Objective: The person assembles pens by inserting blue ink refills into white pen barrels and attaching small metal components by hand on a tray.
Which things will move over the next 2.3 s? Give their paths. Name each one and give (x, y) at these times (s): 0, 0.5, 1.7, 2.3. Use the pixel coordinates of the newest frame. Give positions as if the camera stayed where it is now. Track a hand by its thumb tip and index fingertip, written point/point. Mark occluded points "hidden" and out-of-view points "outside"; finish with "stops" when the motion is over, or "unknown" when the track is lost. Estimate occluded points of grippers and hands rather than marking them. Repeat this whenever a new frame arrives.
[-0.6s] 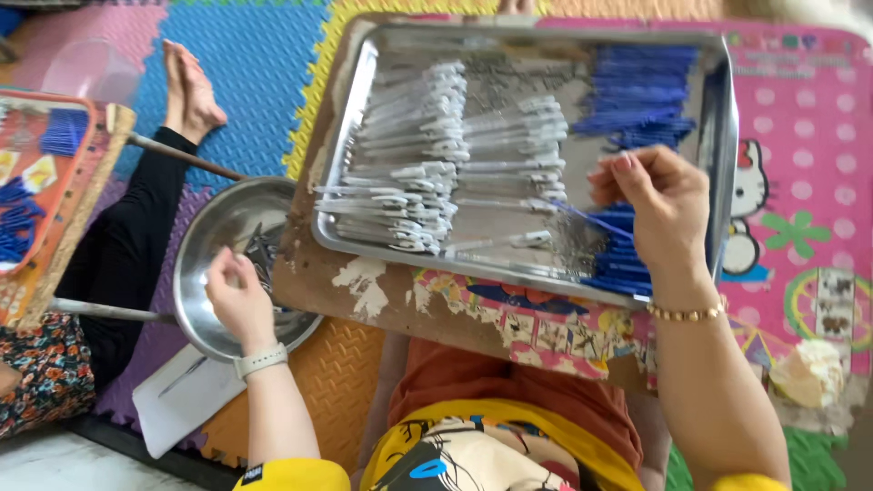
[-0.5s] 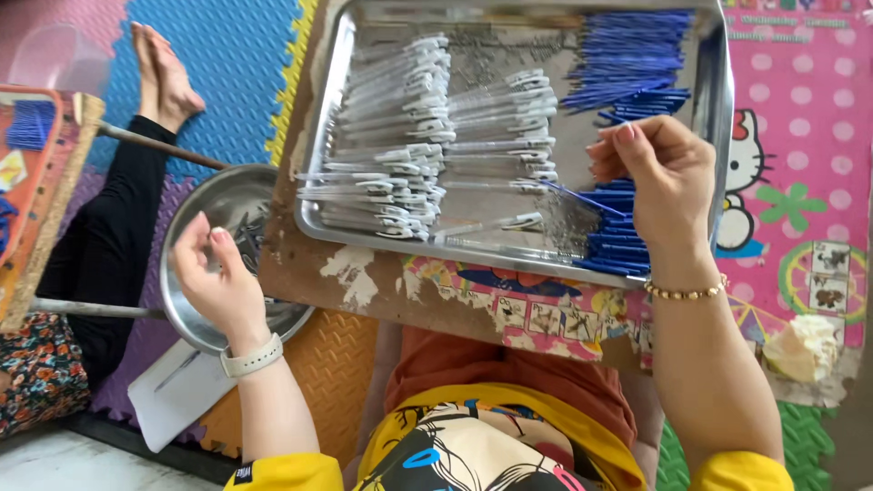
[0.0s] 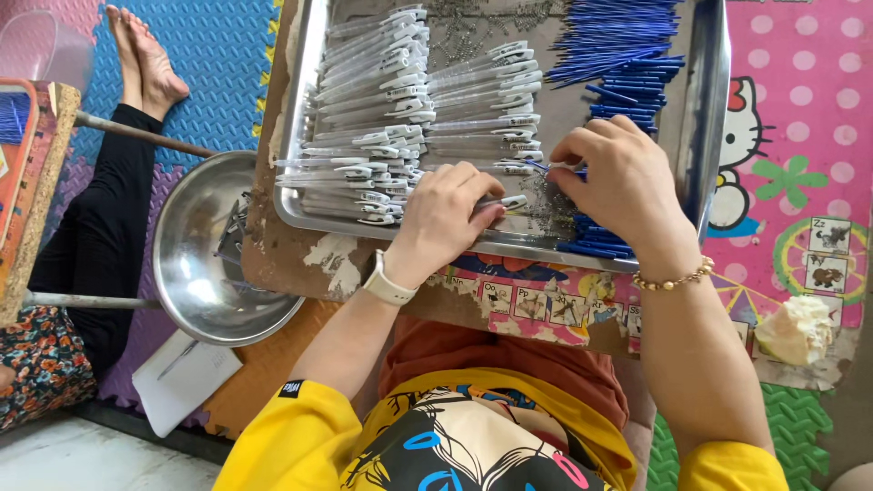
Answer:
white pen barrel: (488, 206) (489, 185) (480, 177) (495, 171)
blue ink refill: (559, 169) (539, 169) (560, 175) (590, 143)
left hand: (501, 209)/(495, 194) (497, 190)/(487, 182) (494, 188)/(485, 172) (490, 176)/(504, 174)
right hand: (559, 174)/(559, 158) (554, 178)/(548, 166) (552, 182)/(540, 173) (558, 155)/(547, 152)

